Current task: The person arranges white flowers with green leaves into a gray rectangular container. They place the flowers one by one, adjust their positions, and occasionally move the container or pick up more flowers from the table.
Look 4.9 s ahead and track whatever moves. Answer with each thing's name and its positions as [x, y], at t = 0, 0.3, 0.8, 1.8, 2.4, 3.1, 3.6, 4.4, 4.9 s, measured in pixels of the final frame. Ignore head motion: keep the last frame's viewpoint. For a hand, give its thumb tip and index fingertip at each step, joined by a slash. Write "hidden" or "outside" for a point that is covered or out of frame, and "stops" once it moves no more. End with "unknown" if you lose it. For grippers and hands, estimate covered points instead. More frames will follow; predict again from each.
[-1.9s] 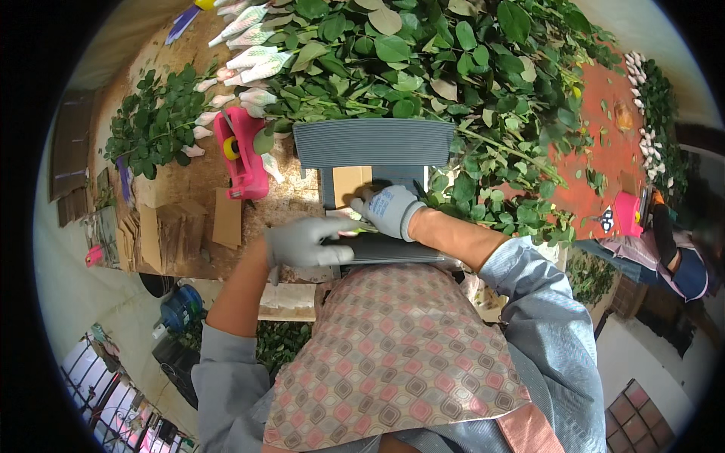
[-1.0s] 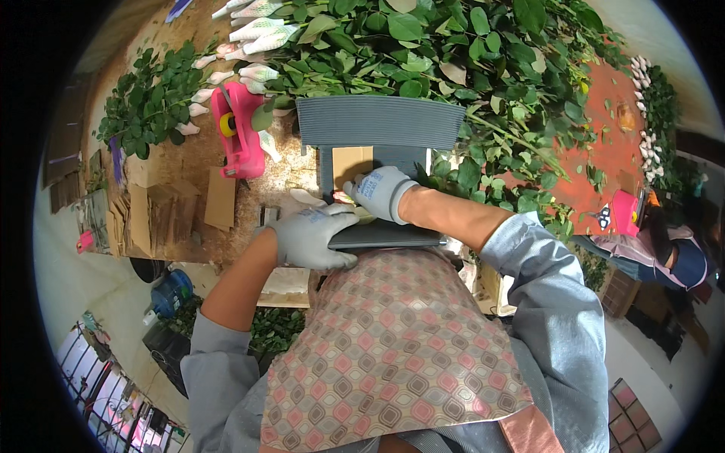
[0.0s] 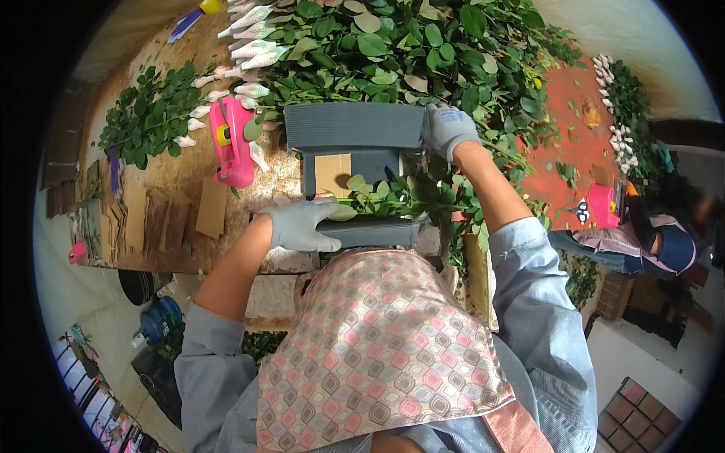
rose stem with green leaves: [391, 96] [393, 88] [404, 166] [411, 182] [412, 182] [419, 182] [410, 185] stops
white mesh bud sleeve: [253, 91] [251, 92] [248, 206] [321, 190] [325, 187] [279, 155] stops
left hand: [339, 249]/[335, 204] [338, 245]/[334, 207] [340, 250]/[329, 216] [341, 252]/[340, 213] [305, 190]/[305, 186] [320, 213]/[334, 201] stops
right hand: [431, 120]/[431, 111] [449, 95]/[447, 90] [497, 156]/[498, 150] [348, 187]/[332, 178] [350, 183]/[336, 174] [351, 187]/[340, 176] [421, 166]/[425, 158] [409, 95]/[412, 86] [413, 101]/[413, 91]

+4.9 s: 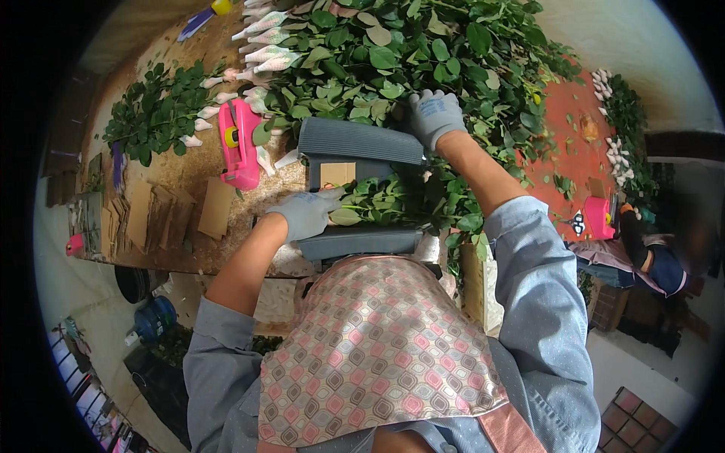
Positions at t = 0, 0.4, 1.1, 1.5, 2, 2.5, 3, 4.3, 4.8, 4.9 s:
rose stem with green leaves: [391, 104] [391, 101] [413, 7] [399, 166] [407, 178] [410, 177] [412, 179] [415, 182] [407, 188] [407, 188]
white mesh bud sleeve: hidden hidden hidden [237, 207] [320, 172] [325, 174] [329, 180] [285, 188] stops
left hand: [328, 219]/[336, 206] [326, 217]/[335, 207] [324, 215]/[338, 206] [333, 218]/[338, 207] [326, 216]/[337, 206] [329, 218]/[337, 206] [321, 186]/[322, 175] [321, 215]/[333, 197] [316, 212]/[337, 195] [316, 212]/[337, 195]
right hand: [419, 113]/[418, 102] [419, 105]/[422, 98] [527, 19]/[523, 2] [481, 166]/[478, 158] [455, 187]/[456, 183] [341, 178]/[338, 168] [347, 177]/[341, 171] [342, 187]/[336, 177] [417, 115]/[425, 108] [413, 122]/[423, 113]

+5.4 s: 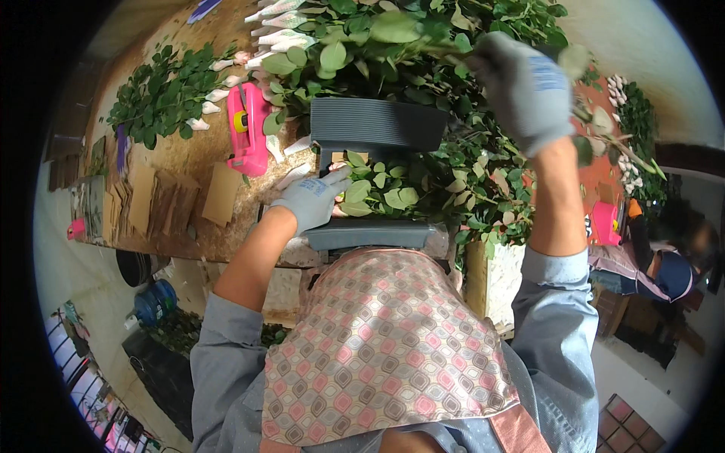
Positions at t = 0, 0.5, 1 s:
rose stem with green leaves: [425, 48] [369, 106] [426, 167]
right hand: [474, 57]/[484, 53] [487, 140]/[492, 133] [504, 182]/[506, 173]

